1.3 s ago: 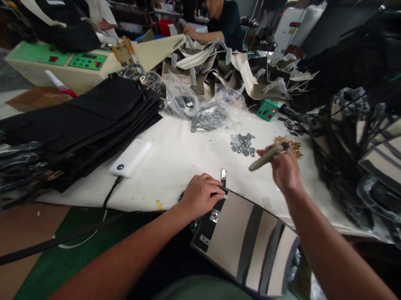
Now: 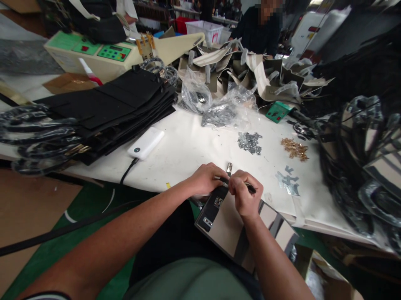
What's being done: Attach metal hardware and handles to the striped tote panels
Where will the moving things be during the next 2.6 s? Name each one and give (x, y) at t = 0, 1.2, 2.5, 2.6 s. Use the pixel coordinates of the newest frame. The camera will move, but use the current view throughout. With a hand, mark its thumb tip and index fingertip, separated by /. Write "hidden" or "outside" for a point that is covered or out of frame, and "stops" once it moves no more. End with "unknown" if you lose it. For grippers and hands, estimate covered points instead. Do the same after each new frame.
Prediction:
grey-handled metal hand tool: (240, 183) (232, 176) (238, 186) (250, 187)
left hand: (223, 183)/(230, 182) (224, 186)/(221, 182) stops
right hand: (235, 178)/(237, 192) (225, 173)/(230, 187) (239, 178)/(241, 192) (238, 181)/(241, 193)

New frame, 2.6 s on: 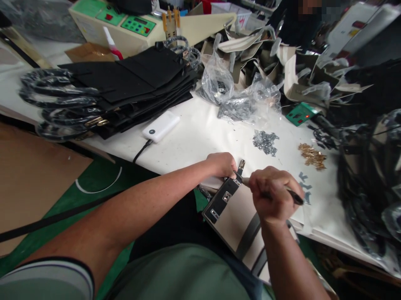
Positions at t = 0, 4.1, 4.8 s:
beige and black striped tote panel: (247, 229) outside outside
grey-handled metal hand tool: (269, 187) (384, 173) (384, 173)
left hand: (232, 180)/(233, 178) outside/(380, 204) unknown
right hand: (258, 179)/(258, 192) outside outside

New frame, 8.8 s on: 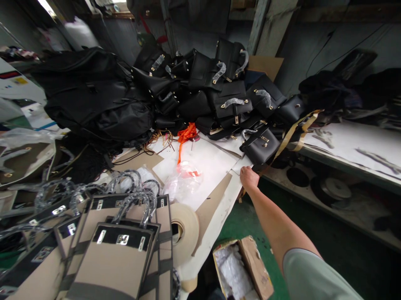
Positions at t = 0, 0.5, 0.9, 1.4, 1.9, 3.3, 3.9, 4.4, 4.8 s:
beige and black striped tote panel: (113, 271) (113, 271) (113, 271) (113, 271) (113, 271) outside outside outside outside
short strip of protective film: (236, 172) (233, 174) (231, 176) outside outside (155, 246) (156, 246) (157, 248) (157, 249)

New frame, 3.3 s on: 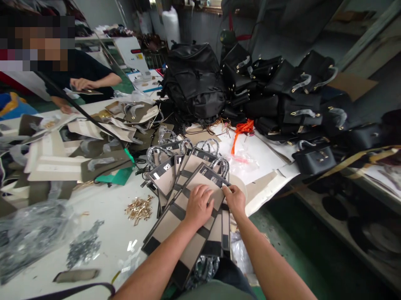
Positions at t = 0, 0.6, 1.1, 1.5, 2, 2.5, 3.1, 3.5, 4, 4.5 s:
beige and black striped tote panel: (185, 218) (187, 219) (186, 211) (184, 213) (189, 214) (192, 220) (189, 227) (191, 229) (190, 231) (193, 234)
short strip of protective film: (227, 188) (230, 187) (232, 188) (233, 189) (234, 190) (232, 215) (233, 218) (234, 220) (236, 223) (221, 199)
left hand: (211, 199)/(214, 192) (222, 197)/(228, 187) (224, 200)/(228, 187) (224, 202)/(227, 187) (222, 200)/(225, 186) (201, 176)/(201, 169) (204, 174)/(202, 179) (201, 176)/(201, 182) (197, 177)/(196, 179) (222, 199)/(222, 202)
right hand: (225, 186)/(227, 191) (225, 186)/(227, 192) (225, 189)/(228, 197) (225, 191)/(227, 198) (235, 189)/(235, 198) (215, 181)/(217, 190) (204, 176)/(205, 183) (203, 181)/(202, 185) (217, 194)/(221, 201) (222, 202)/(221, 208)

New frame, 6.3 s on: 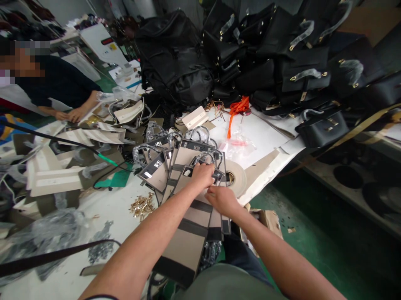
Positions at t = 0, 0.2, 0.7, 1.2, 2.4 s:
beige and black striped tote panel: (188, 227) (187, 228) (181, 228) (178, 228) (178, 230)
left hand: (212, 179)/(213, 176) (214, 176)/(213, 175) (194, 172)/(202, 168) (195, 177)/(202, 169) (197, 178)/(201, 174)

